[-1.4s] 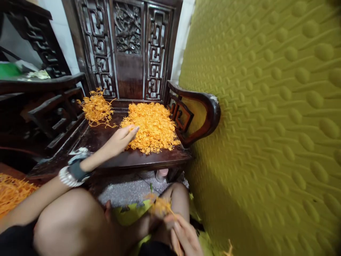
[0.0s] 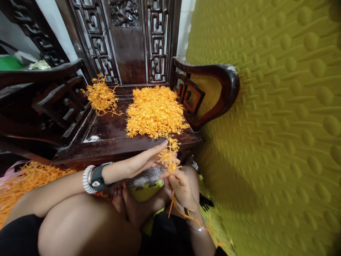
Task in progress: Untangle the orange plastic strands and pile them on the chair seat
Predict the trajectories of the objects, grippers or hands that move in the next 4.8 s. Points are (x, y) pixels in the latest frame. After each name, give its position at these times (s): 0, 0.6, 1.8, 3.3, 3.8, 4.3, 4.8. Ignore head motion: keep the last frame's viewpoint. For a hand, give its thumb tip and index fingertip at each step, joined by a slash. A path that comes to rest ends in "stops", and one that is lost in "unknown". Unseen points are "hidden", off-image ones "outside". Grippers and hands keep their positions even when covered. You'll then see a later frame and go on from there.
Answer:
branched orange plastic strand: (172, 171) (199, 207) (225, 193) (194, 209) (179, 230) (192, 201) (167, 170)
right hand: (170, 174)/(160, 179) (192, 176)/(200, 196) (223, 188)/(216, 209) (192, 212)/(207, 216) (178, 205)/(188, 227) (185, 179)/(179, 195) (170, 168)/(166, 165)

